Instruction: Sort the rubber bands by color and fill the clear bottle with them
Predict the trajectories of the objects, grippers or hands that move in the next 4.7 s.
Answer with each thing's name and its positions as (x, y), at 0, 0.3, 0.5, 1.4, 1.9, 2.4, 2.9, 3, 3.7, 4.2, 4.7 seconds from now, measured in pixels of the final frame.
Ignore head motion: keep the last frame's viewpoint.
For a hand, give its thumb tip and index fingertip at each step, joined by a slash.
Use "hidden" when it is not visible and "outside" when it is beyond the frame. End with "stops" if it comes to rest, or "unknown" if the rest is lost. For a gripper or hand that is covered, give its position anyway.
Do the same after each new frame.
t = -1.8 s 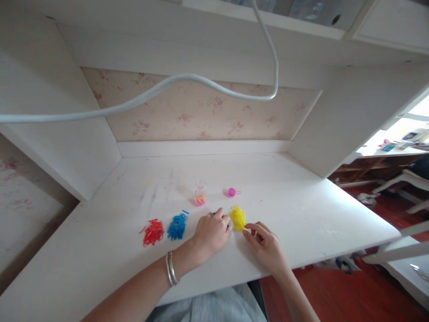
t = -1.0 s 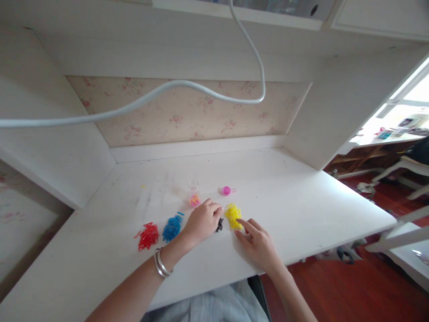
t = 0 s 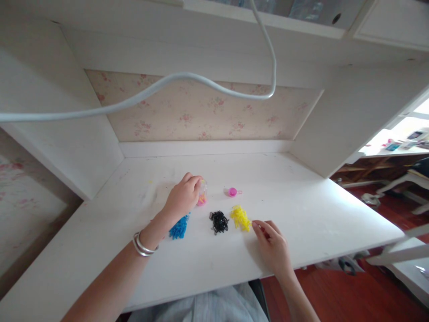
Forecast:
yellow rubber band: (251, 222) (253, 222) (254, 222) (252, 221) (243, 211) (224, 212) (202, 202) (204, 189) hidden hidden hidden
left hand: (200, 181)/(204, 181) (201, 183)/(205, 180) (201, 184)/(206, 182) (198, 189)/(201, 189) (185, 211)/(189, 212) (206, 225)/(206, 217) (196, 217)/(201, 221) (196, 218)/(201, 223) (201, 226)/(205, 229) (233, 235)/(228, 234) (233, 227)/(235, 228)
right hand: (255, 225)/(251, 225) (259, 223)/(256, 223) (261, 223)/(258, 222) (257, 221)/(254, 222) (246, 208)/(246, 211) (226, 206)/(226, 211) (204, 196)/(205, 201) (206, 184)/(207, 188) (220, 183)/(219, 188) (249, 231)/(247, 230) (246, 232)/(245, 230)

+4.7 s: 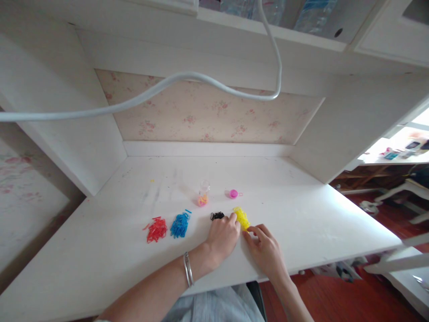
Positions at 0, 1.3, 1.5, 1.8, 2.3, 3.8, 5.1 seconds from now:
yellow rubber band: hidden hidden (254, 229) (255, 226) (244, 207) hidden hidden
left hand: (234, 227)/(236, 229) (204, 178)/(206, 179) (200, 179)/(202, 180) (190, 196)/(191, 198) (187, 207)/(190, 211) (209, 225)/(209, 227) (221, 204)/(222, 205)
right hand: (247, 232)/(245, 231) (254, 231)/(252, 232) (257, 229)/(255, 232) (258, 226)/(256, 228) (246, 207)/(245, 207) (243, 212)/(241, 212) (248, 236)/(246, 233)

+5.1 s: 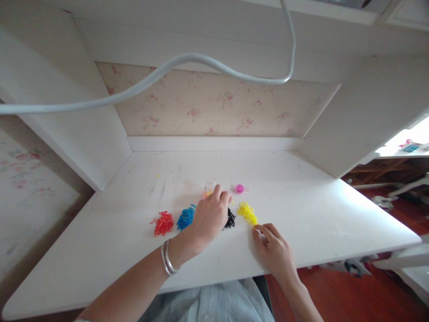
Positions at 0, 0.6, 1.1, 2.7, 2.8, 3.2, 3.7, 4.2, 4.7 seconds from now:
yellow rubber band: (231, 201) (210, 179) hidden hidden hidden hidden hidden hidden hidden
yellow rubber band: hidden (256, 226) (263, 220) hidden hidden hidden hidden hidden hidden
left hand: (227, 200)/(228, 201) (208, 176)/(208, 176) (204, 178)/(206, 179) (207, 241)/(194, 260) (209, 241)/(198, 260) (234, 232)/(231, 238) (240, 214)/(237, 215) (233, 208)/(236, 211) (239, 201)/(235, 203)
right hand: (255, 231)/(253, 228) (258, 230)/(255, 229) (266, 220)/(263, 221) (228, 180)/(225, 182) (236, 187)/(233, 188) (259, 207)/(256, 208) (260, 213)/(256, 214) (259, 213)/(254, 214) (251, 216)/(248, 214)

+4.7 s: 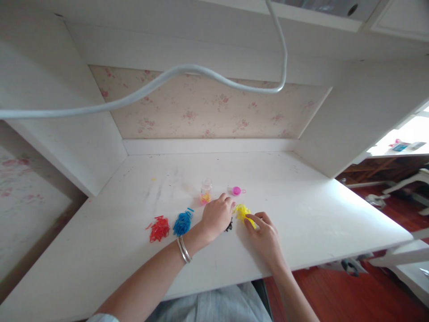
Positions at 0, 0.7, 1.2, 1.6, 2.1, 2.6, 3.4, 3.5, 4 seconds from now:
yellow rubber band: (235, 208) (213, 183) (207, 183) hidden hidden hidden hidden hidden hidden
yellow rubber band: hidden hidden hidden (231, 206) (229, 190) (207, 178) hidden hidden hidden
left hand: (235, 203)/(232, 206) (210, 181)/(210, 184) (206, 182)/(205, 183) (200, 184)/(202, 184) (195, 215)/(198, 220) (193, 218)/(197, 225) (203, 218)/(207, 223) (212, 219)/(215, 221) (235, 215)/(231, 216)
right hand: (248, 219)/(245, 217) (243, 213)/(239, 212) (232, 208)/(231, 212) (234, 206)/(232, 209) (232, 189)/(229, 190) (208, 176)/(207, 177) (242, 196)/(239, 197) (249, 206)/(246, 206) (253, 233)/(253, 230)

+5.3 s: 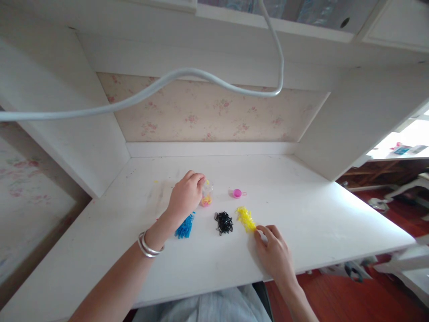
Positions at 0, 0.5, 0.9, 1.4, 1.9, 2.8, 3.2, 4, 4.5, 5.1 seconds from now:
yellow rubber band: hidden (257, 226) (257, 226) (258, 219) (214, 186) hidden hidden hidden hidden hidden
yellow rubber band: hidden hidden hidden hidden hidden hidden (247, 228) (221, 188) (207, 183) hidden
left hand: (204, 179)/(205, 181) (201, 181)/(203, 184) (197, 215)/(200, 218) (199, 226)/(203, 230) (201, 231)/(202, 240) (202, 231)/(203, 239) (207, 233)/(210, 239) (205, 232)/(205, 240) (203, 232)/(206, 239) (206, 230)/(209, 235)
right hand: (257, 232)/(255, 228) (260, 231)/(257, 226) (261, 230)/(258, 229) (262, 219)/(261, 221) (220, 184)/(218, 187) (237, 203)/(235, 205) (249, 232)/(247, 230) (225, 189)/(223, 190) (210, 181)/(207, 182) (245, 206)/(242, 208)

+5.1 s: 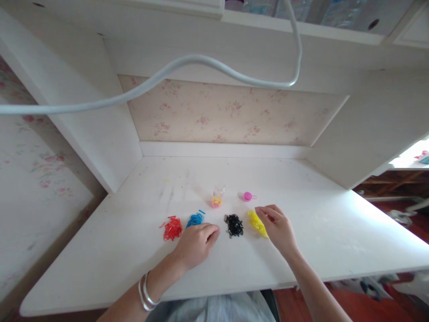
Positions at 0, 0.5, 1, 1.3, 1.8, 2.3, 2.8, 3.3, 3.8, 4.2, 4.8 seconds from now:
yellow rubber band: hidden hidden hidden hidden hidden (256, 214) (217, 182) (219, 188) hidden hidden hidden
yellow rubber band: hidden hidden hidden hidden hidden hidden hidden (269, 231) (269, 229) (239, 194) (220, 183)
left hand: (218, 232)/(220, 236) (265, 242)/(264, 241) (262, 233)/(265, 232) (265, 233)/(267, 231) (263, 230)/(266, 231) (255, 215)/(259, 215) (217, 181)/(218, 181) (218, 180)/(221, 180) (214, 183)/(218, 183) (212, 218)/(217, 218) (209, 223)/(215, 223)
right hand: (258, 210)/(255, 212) (273, 232)/(269, 232) (271, 234)/(267, 232) (271, 234)/(268, 228) (272, 235)/(268, 232) (272, 234)/(269, 233) (273, 233)/(269, 232) (273, 233)/(269, 233) (273, 231)/(269, 231) (242, 197)/(238, 198) (223, 183)/(219, 181)

